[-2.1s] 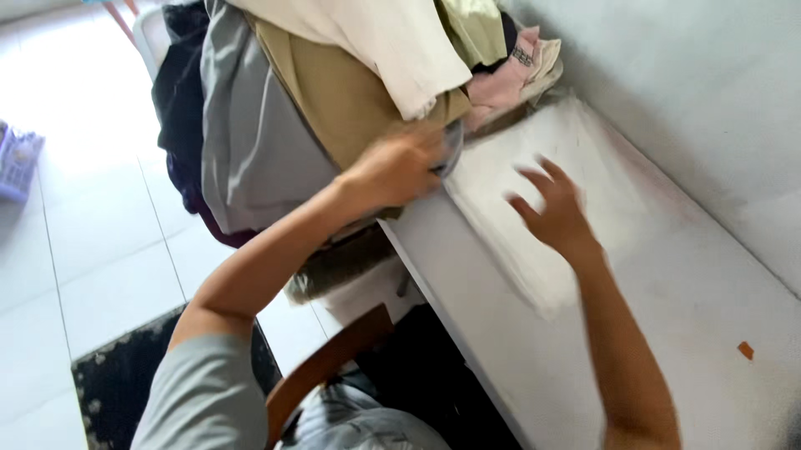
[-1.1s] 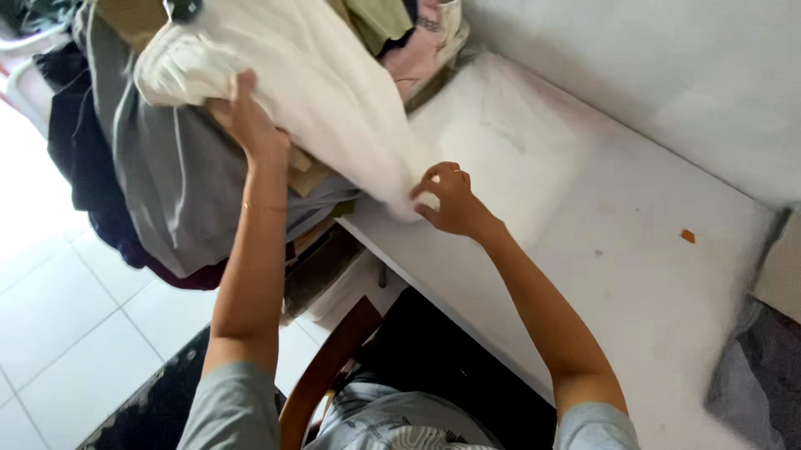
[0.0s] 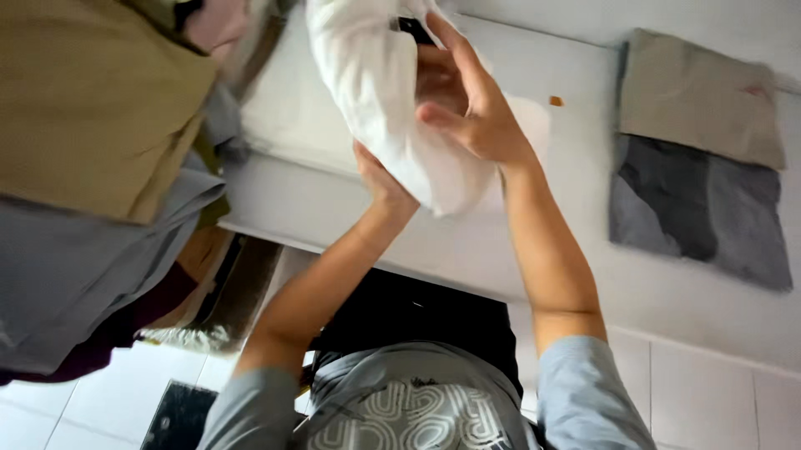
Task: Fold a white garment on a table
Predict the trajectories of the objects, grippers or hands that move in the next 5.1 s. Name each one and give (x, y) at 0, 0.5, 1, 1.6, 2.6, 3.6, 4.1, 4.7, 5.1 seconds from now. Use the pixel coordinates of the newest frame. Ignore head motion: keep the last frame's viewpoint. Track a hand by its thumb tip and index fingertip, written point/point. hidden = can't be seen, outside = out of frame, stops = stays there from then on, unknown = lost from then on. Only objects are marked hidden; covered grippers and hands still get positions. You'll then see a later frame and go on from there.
white shorts with red logo: (394, 112) (453, 168) (460, 177) (460, 194) (469, 189) (433, 188) (442, 178) (448, 172) (443, 186)
left hand: (374, 149)/(371, 124) (445, 190)/(451, 199) (382, 127)/(349, 141) (331, 166)/(335, 159) (376, 136)/(357, 125) (373, 118)/(358, 120) (349, 161)/(333, 155) (348, 180)/(334, 177) (330, 189)/(314, 181)
right hand: (421, 121)/(433, 17) (512, 232)/(560, 189) (567, 195)/(577, 185) (619, 126)/(623, 121) (576, 192)/(597, 190) (568, 184)/(580, 180) (557, 215)/(569, 225) (532, 258)/(544, 259) (575, 248)/(590, 242)

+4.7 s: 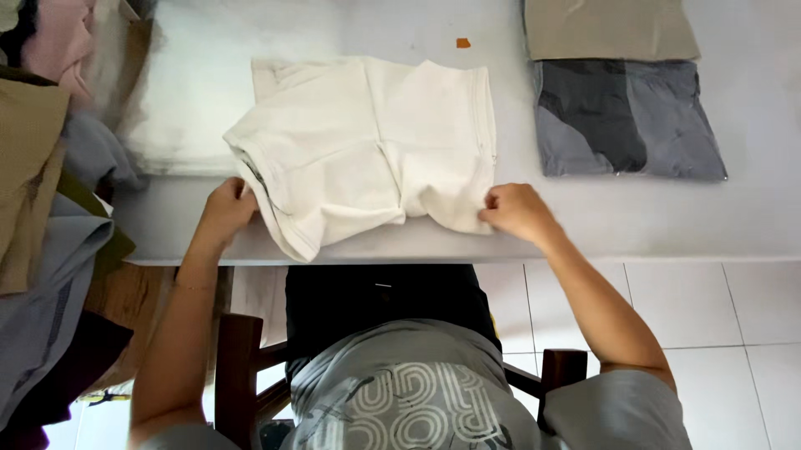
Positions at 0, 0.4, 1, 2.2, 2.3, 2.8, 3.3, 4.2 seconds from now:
white shorts with red logo: (372, 150) (375, 164) (381, 168) (394, 161) (390, 161) (386, 158) (383, 155) (384, 141)
left hand: (265, 186)/(253, 186) (251, 200)/(235, 194) (279, 90)/(255, 97) (412, 39)/(433, 2) (346, 40)/(347, 23) (270, 88)/(256, 104) (253, 77)/(242, 83) (271, 117)/(249, 96)
right hand: (475, 216)/(489, 214) (513, 196)/(528, 185) (475, 76)/(483, 78) (507, 64)/(495, 76) (527, 75)/(518, 90) (493, 117)/(509, 122) (497, 71)/(510, 55) (509, 131)/(520, 132)

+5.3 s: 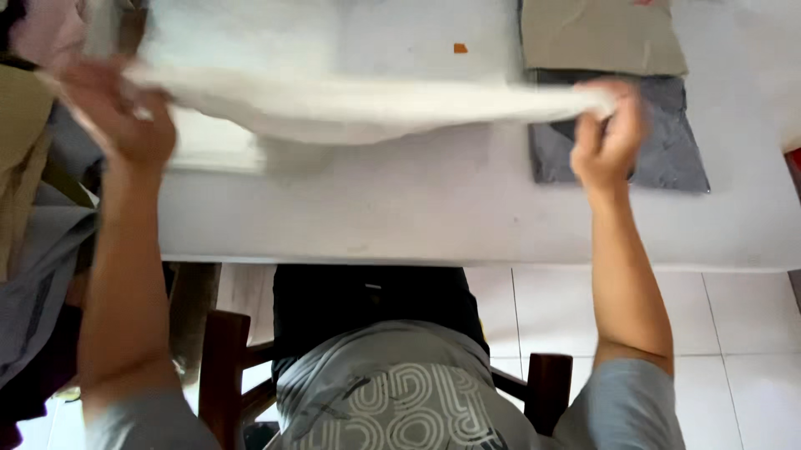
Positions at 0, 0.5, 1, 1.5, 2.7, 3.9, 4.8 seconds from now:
white shorts with red logo: (363, 106) (374, 149) (380, 158) stops
left hand: (134, 86)/(117, 68) (204, 19)/outside (255, 92)/(243, 86) (361, 100)/(344, 84) (338, 122)/(328, 96) (369, 162)/(365, 130) (366, 167)/(358, 144)
right hand: (594, 116)/(597, 93) (550, 55)/(548, 48) (496, 85)/(508, 74) (377, 113)/(388, 87) (520, 84)/(516, 85) (413, 156)/(430, 127) (469, 142)/(491, 121)

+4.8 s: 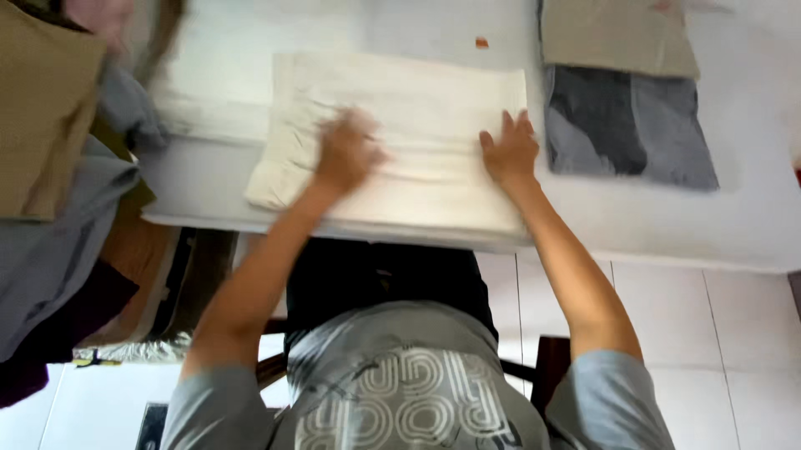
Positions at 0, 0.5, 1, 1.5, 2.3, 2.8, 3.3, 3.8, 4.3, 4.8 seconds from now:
white shorts with red logo: (398, 144) (398, 144) (392, 137) (390, 133) (417, 16) (405, 112) (403, 111) (402, 115) stops
left hand: (382, 150)/(377, 127) (470, 246)/(484, 221) (396, 203)/(399, 210) (397, 190)/(397, 210) outside (321, 157)/(309, 163) (311, 134)/(299, 145) (326, 117)/(305, 110) (400, 98)/(387, 77) (383, 84)/(365, 65)
right hand: (483, 130)/(505, 113) (454, 92)/(455, 76) (404, 79)/(400, 59) (395, 48)/(403, 42) outside (495, 152)/(502, 157) (497, 143)/(504, 150) (478, 122)/(496, 114) (402, 104)/(402, 70) (437, 74)/(446, 49)

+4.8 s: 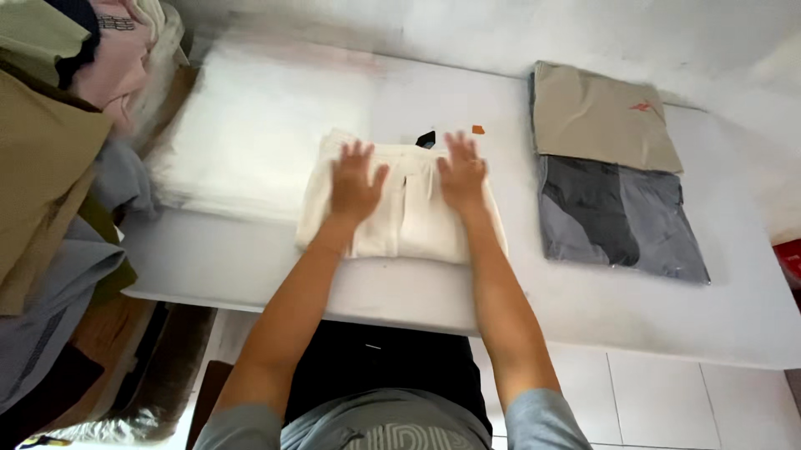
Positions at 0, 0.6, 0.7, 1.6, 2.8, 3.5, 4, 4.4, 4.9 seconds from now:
left hand: (385, 166)/(368, 147) (361, 168)/(331, 144) (360, 168)/(332, 144) (427, 160)/(421, 136) (416, 164)/(405, 145) (413, 163)/(407, 162) (406, 148)/(396, 143) (415, 170)/(412, 155) (414, 173)/(410, 151)
right hand: (437, 158)/(447, 136) (426, 139)/(432, 131) (428, 135)/(433, 137) (436, 143)/(433, 143) (418, 160)/(427, 162) (419, 162)/(427, 161) (433, 152)/(441, 146) (419, 162)/(426, 150) (418, 168)/(423, 149)

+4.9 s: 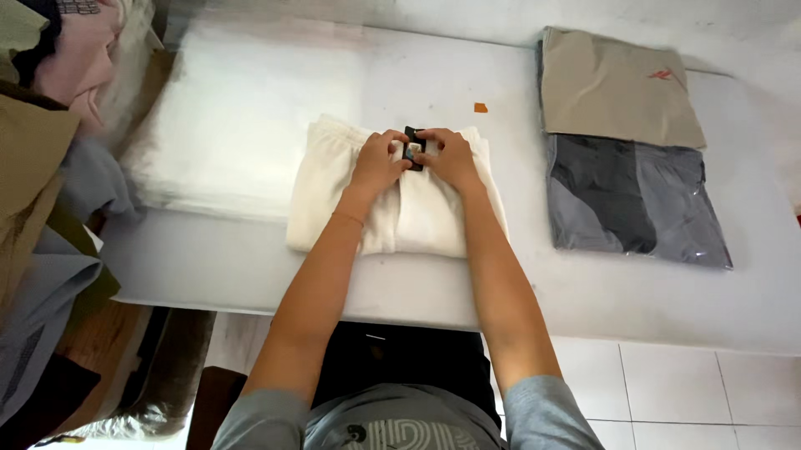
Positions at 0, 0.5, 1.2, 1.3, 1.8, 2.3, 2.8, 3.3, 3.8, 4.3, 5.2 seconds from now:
left hand: (409, 164)/(404, 140) (409, 164)/(402, 133) (408, 164)/(402, 131) (409, 164)/(403, 131) (408, 165)/(405, 132) (400, 151)/(400, 131) (390, 152)/(387, 140) (391, 160)/(387, 148) (382, 153)/(352, 132) (310, 124)/(300, 106) (217, 127)/(228, 112)
right hand: (413, 158)/(418, 137) (425, 142)/(426, 121) (427, 138)/(424, 126) (427, 139)/(424, 127) (421, 145)/(423, 130) (417, 142)/(418, 129) (408, 145)/(413, 141) (414, 146)/(414, 136) (403, 151)/(418, 134) (425, 157)/(431, 136) (431, 168)/(441, 150)

